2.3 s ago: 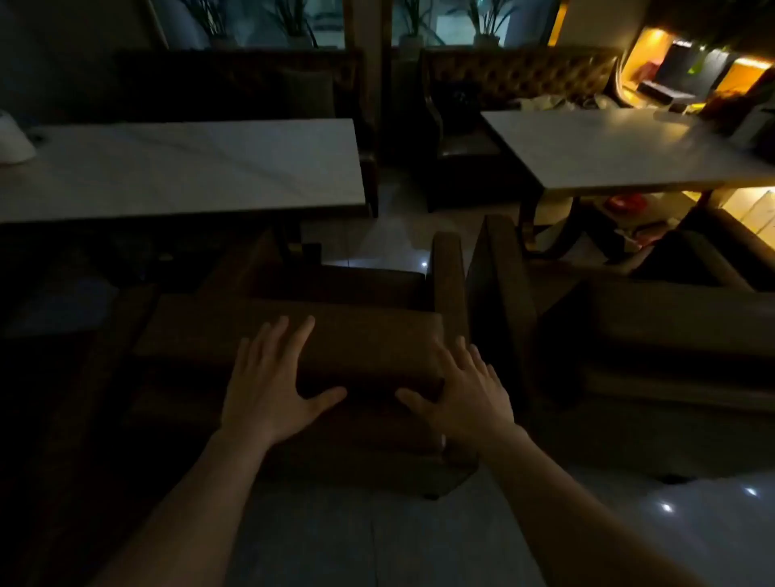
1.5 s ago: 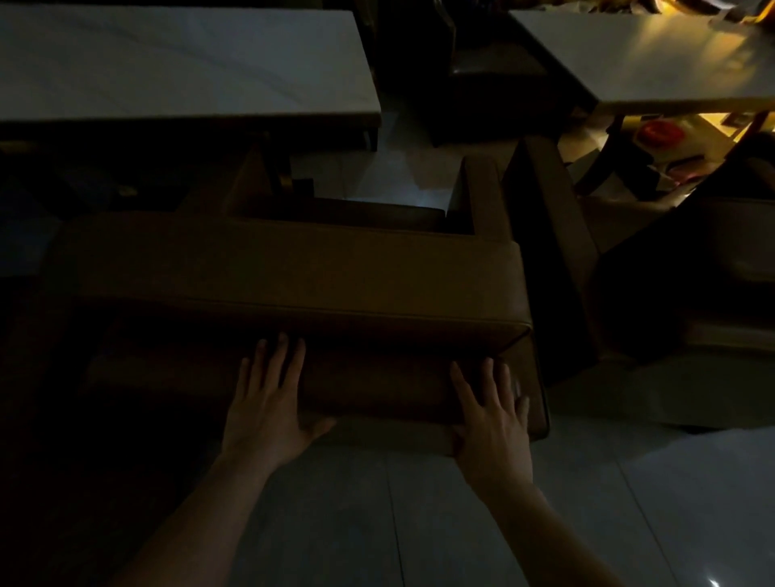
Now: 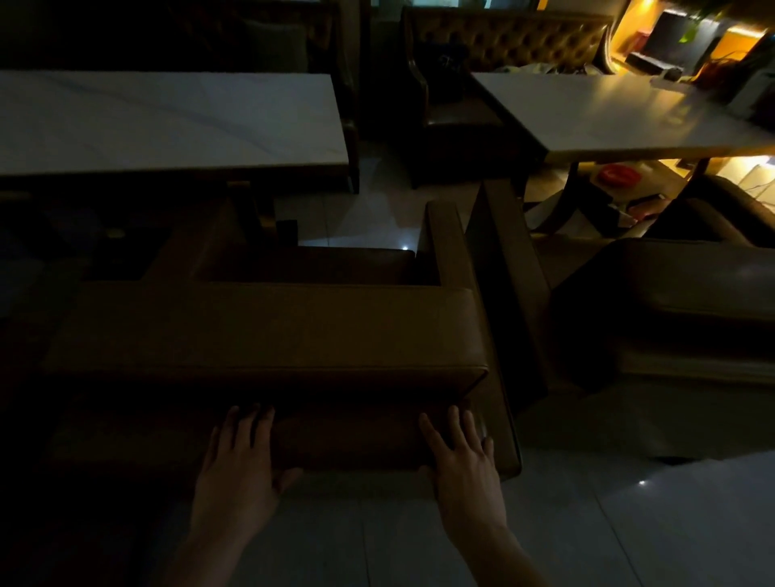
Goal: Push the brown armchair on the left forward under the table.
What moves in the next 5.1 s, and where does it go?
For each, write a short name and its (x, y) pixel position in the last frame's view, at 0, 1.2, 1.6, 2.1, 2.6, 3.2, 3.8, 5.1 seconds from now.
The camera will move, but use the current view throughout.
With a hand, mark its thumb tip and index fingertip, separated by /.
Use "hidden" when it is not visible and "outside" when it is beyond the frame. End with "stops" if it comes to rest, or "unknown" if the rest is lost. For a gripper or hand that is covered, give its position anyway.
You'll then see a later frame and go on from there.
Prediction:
brown leather armchair: (285, 333) (288, 351) stops
brown leather armchair: (648, 303) (648, 303) (648, 303) (648, 303) (648, 303) (652, 306) (667, 302) (715, 348)
left hand: (299, 477)/(267, 419) (534, 505)/(480, 388) outside/(707, 393) outside/(745, 350) (741, 390)/(677, 327) (689, 385)/(642, 327) (681, 388)/(645, 339) (707, 464)/(674, 404)
right hand: (427, 471)/(424, 413) (583, 529)/(605, 420) outside outside outside (774, 389)/(774, 339) (770, 394)/(770, 347) outside

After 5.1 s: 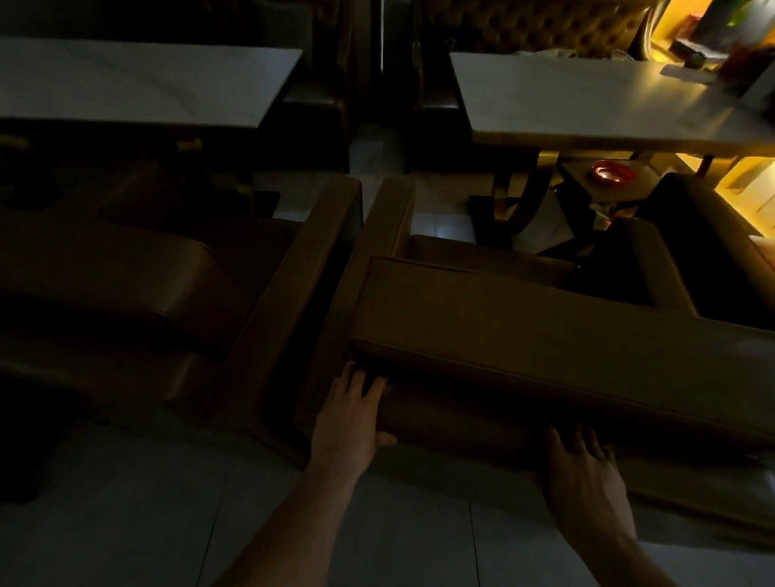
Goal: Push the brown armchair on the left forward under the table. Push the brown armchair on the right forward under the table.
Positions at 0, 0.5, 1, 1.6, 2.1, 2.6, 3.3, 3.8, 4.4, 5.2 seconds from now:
brown leather armchair: (545, 345) (544, 349) (568, 336) (626, 332) stops
brown leather armchair: (727, 248) (727, 248) (727, 248) (727, 248) (727, 248) (727, 248) (727, 248) outside outside outside
left hand: (398, 435)/(386, 371) (400, 435)/(387, 372) (438, 435)/(422, 369) (476, 433)/(453, 374) outside outside outside outside outside outside
right hand: (520, 467)/(544, 409) (525, 464)/(544, 409) (566, 456)/(581, 402) (592, 488)/(606, 426) outside outside outside outside outside outside

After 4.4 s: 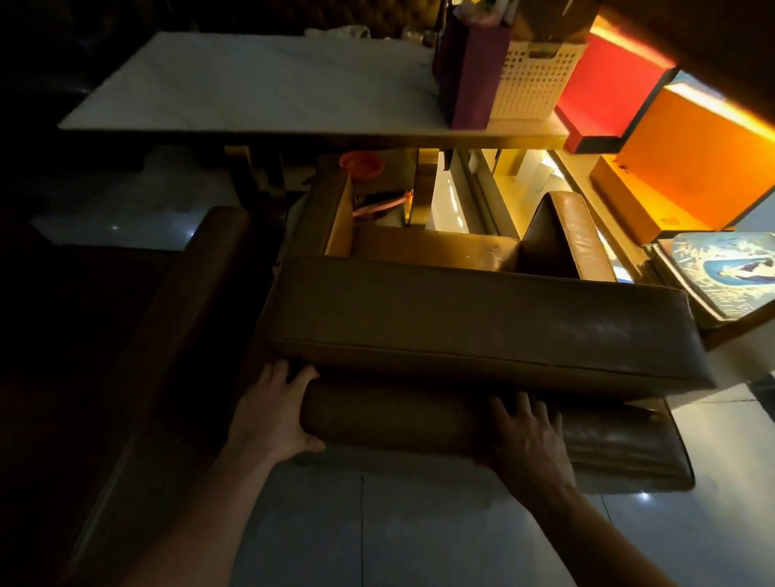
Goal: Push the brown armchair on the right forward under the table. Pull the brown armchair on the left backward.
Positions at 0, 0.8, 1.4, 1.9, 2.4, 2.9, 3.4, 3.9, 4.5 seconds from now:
brown leather armchair: (472, 327) (490, 362) (481, 339) (482, 331) (477, 324) (469, 326) (481, 329) stops
left hand: (330, 448)/(319, 371) (393, 565)/(350, 462) (393, 506)/(356, 421) (399, 479)/(363, 404) (412, 479)/(371, 409) (466, 500)/(408, 418) outside/(294, 450) outside outside
right hand: (473, 462)/(485, 396) (540, 539)/(532, 462) (533, 485)/(524, 412) (532, 464)/(529, 390) (539, 463)/(541, 391) (558, 484)/(556, 411) (486, 550)/(494, 428) outside/(66, 554) outside

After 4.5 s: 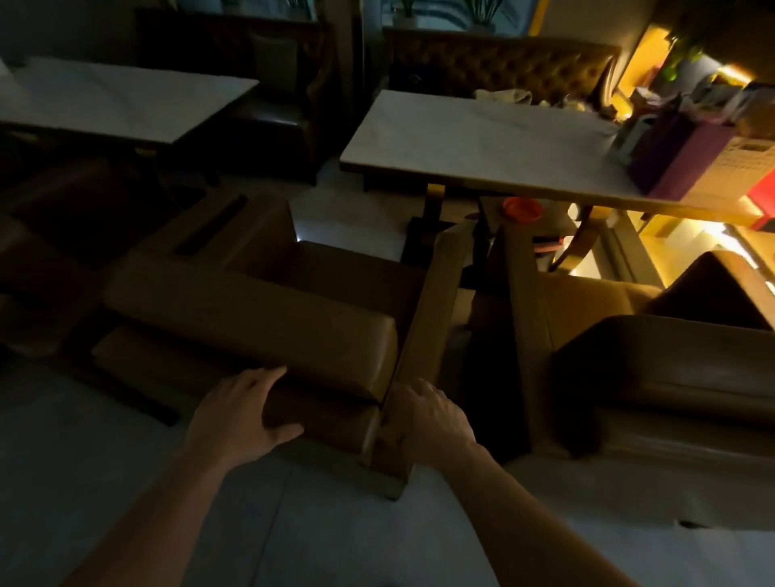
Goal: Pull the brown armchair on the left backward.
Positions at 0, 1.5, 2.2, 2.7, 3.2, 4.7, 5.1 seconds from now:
brown leather armchair: (266, 321) (275, 320) (312, 295) (304, 291) (315, 289) (296, 294) (307, 294)
left hand: (308, 424)/(284, 362) (196, 402)/(219, 361) (268, 350)/(276, 314) (277, 361)/(276, 314) (270, 375)/(267, 337) (274, 385)/(269, 343) (277, 376)/(273, 335)
right hand: (379, 434)/(392, 396) (310, 425)/(329, 387) (365, 379)/(379, 344) (366, 375)/(382, 346) (362, 379)/(362, 343) (360, 390)/(359, 353) (361, 389)/(361, 351)

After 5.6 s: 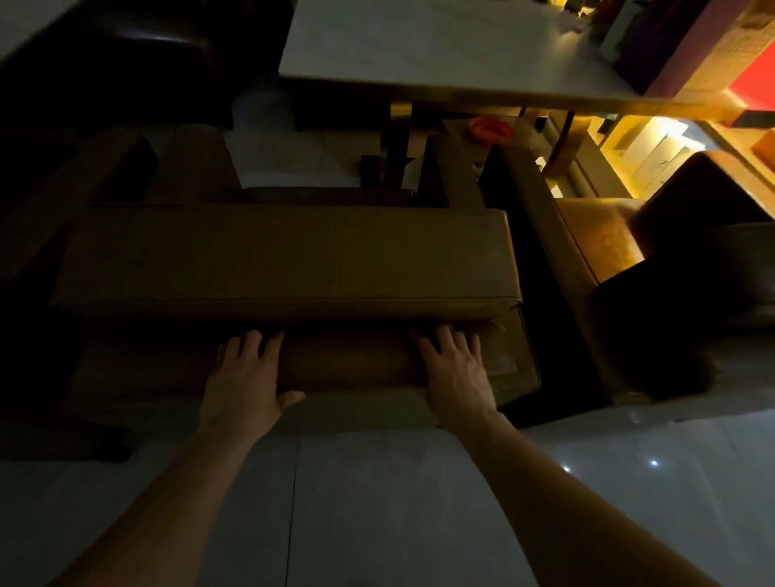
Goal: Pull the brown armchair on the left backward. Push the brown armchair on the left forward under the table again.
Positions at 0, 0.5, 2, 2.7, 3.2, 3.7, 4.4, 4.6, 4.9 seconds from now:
brown leather armchair: (36, 230) (36, 230) (36, 230) (36, 230) (36, 230) (36, 230) outside outside outside
brown leather armchair: (297, 260) (283, 269) (325, 275) stops
left hand: (308, 390)/(281, 329) (312, 387)/(284, 328) (253, 371)/(223, 306) outside outside outside outside outside outside
right hand: (424, 385)/(416, 326) (412, 389)/(419, 325) (345, 371)/(369, 313) outside outside outside outside outside outside

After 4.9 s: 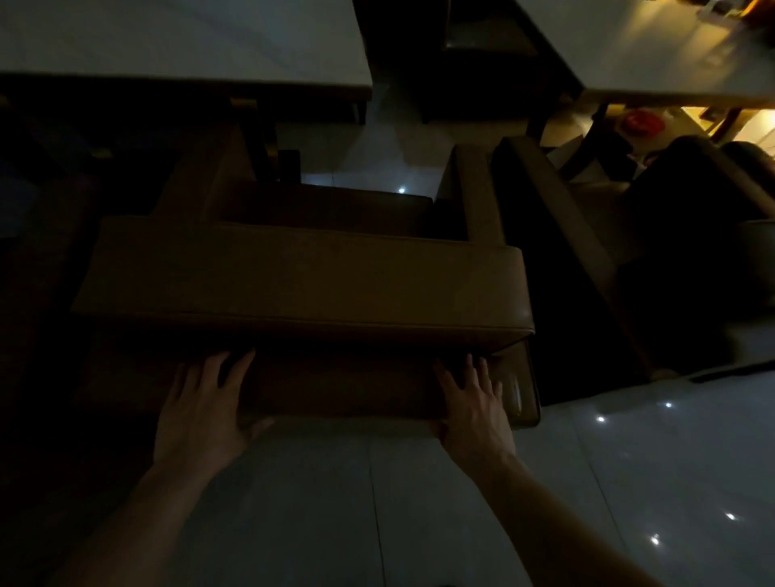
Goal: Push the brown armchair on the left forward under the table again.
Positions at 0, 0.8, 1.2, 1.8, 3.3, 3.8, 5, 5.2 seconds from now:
brown leather armchair: (309, 281) (292, 282) (312, 291) (349, 316) (346, 288) (356, 303) (389, 307) (389, 307)
left hand: (279, 418)/(249, 350) (278, 414)/(246, 357) (334, 437)/(296, 381) (432, 465)/(366, 414) (368, 421)/(329, 372) (372, 447)/(336, 398) (378, 453)/(349, 400) (383, 466)/(352, 419)
right hand: (428, 415)/(439, 351) (431, 407)/(438, 353) (482, 415)/(483, 359) (555, 425)/(547, 366) (509, 389)/(508, 339) (516, 404)/(516, 353) (532, 449)/(529, 385) (535, 462)/(529, 408)

